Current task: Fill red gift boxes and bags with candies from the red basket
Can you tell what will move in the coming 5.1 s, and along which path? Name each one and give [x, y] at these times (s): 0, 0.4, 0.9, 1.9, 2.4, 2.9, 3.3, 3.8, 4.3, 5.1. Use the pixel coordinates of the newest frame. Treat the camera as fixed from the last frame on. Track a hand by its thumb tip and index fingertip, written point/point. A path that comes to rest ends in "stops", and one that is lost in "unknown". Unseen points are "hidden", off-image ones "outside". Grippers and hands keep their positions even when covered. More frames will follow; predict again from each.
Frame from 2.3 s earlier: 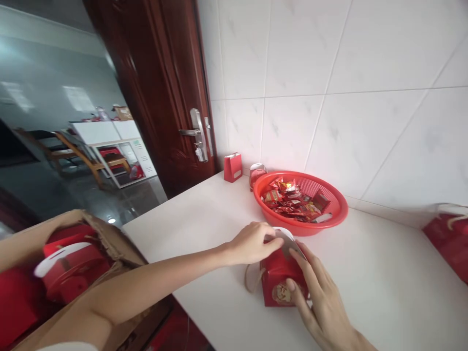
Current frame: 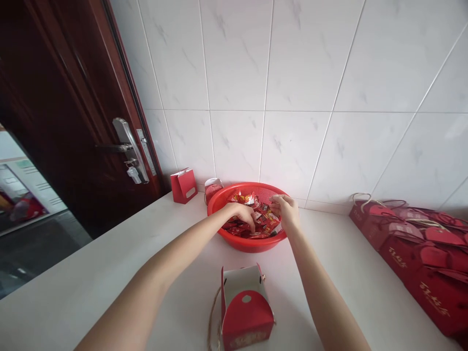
left hand: [251, 234]/[253, 228] [260, 211]/[262, 212] [260, 205]/[263, 200] [261, 212]/[268, 197] [271, 237]/[273, 232] [269, 202]/[263, 198] [267, 193]/[262, 198] [265, 190]/[261, 195] [248, 205]/[246, 202] [255, 197]/[256, 196]
right hand: [272, 196]/[273, 199] [270, 197]/[272, 198] [270, 194]/[274, 198] [264, 201]/[272, 200] [276, 196]/[281, 197] [266, 196]/[268, 199] [261, 199]/[266, 204] [261, 198]/[268, 205] [267, 195]/[268, 199] [275, 193]/[276, 195]

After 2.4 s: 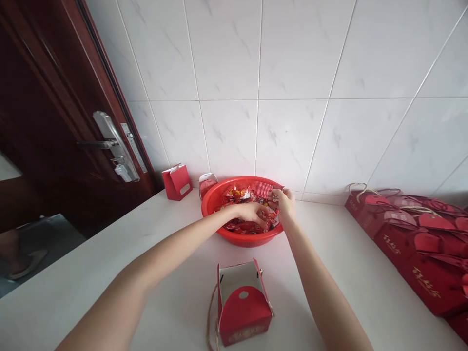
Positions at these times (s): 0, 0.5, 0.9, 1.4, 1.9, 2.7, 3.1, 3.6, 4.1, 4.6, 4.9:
handful of red wrapped candies: [272, 200] [265, 198] [263, 200] [262, 201] [267, 199] [272, 197] [270, 196] stops
left hand: [268, 231]/[270, 226] [265, 196]/[260, 192] [263, 187]/[258, 192] [261, 184]/[257, 189] [244, 200]/[242, 197] [251, 191]/[252, 190] [228, 215]/[232, 206] [242, 200]/[238, 204] [234, 220]/[241, 198] [232, 222]/[234, 198] [223, 229]/[232, 197]
right hand: [273, 190]/[277, 190] [262, 190]/[264, 193] [257, 193]/[262, 198] [257, 192]/[264, 199] [263, 189]/[265, 193] [271, 187]/[273, 189] [268, 188]/[271, 189] [266, 189]/[270, 190] stops

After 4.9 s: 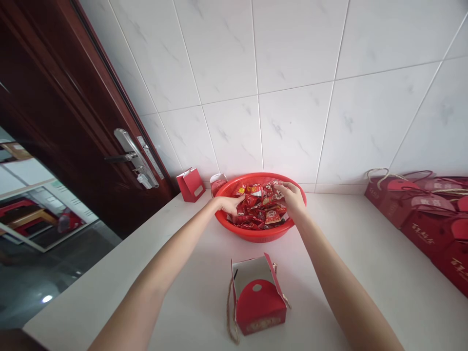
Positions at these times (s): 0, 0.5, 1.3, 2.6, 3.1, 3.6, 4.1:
left hand: [236, 225]/[243, 194] [246, 214]/[249, 193] [247, 202]/[251, 205] [230, 223]/[238, 221] [238, 208]/[242, 211] [251, 233]/[257, 225] [254, 206]/[253, 207]

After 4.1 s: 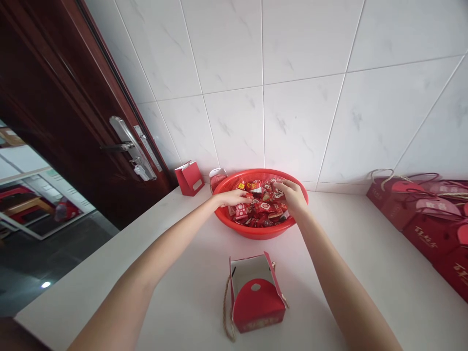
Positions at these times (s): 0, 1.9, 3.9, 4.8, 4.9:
red gift box with gold emblem and rope handles: [256, 295] [256, 295] hidden [276, 274] [276, 276]
handful of red wrapped candies: [276, 190] [277, 190] [270, 248] [273, 253] [276, 264]
left hand: [253, 203]/[252, 204] [245, 216]/[255, 217] unknown
right hand: [273, 183]/[274, 184] [270, 183]/[277, 181] [267, 261]/[264, 230] [266, 270]/[265, 241] [272, 283]/[271, 254]

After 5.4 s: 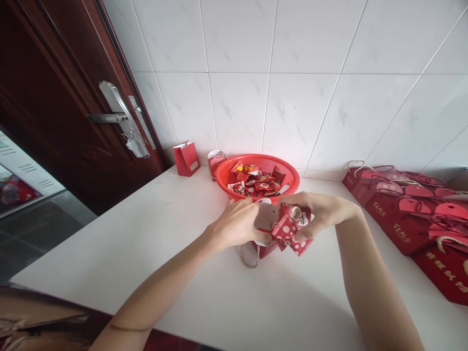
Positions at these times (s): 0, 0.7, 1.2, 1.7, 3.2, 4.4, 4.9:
handful of red wrapped candies: [292, 227] [282, 205] [274, 213] [271, 217] [263, 225] hidden hidden
left hand: [272, 239]/[268, 222] [269, 241]/[263, 219] [268, 244]/[265, 219] [267, 243]/[261, 221] [262, 240]/[272, 212] [265, 219]/[278, 202] [278, 217]/[275, 225]
right hand: [299, 246]/[288, 226] [274, 213]/[282, 205] [270, 217]/[276, 212] [268, 213]/[273, 213] unknown

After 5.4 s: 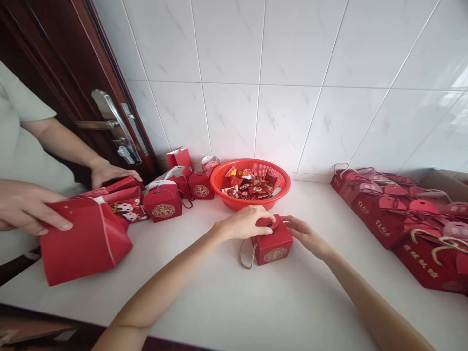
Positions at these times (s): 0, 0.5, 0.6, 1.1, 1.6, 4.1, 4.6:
red gift box with gold emblem and rope handles: [271, 241] [271, 239] [272, 239] [274, 238] [287, 234] outside hidden
left hand: [272, 231]/[274, 227] [273, 227]/[278, 224] [273, 221]/[276, 215] [259, 227]/[269, 207] [294, 206]/[290, 179] [292, 257]/[299, 259] [293, 258]/[300, 260]
right hand: [282, 225]/[273, 222] [300, 211]/[303, 215] [300, 210]/[302, 210] [299, 204]/[300, 201] [283, 202]/[287, 191] outside unknown

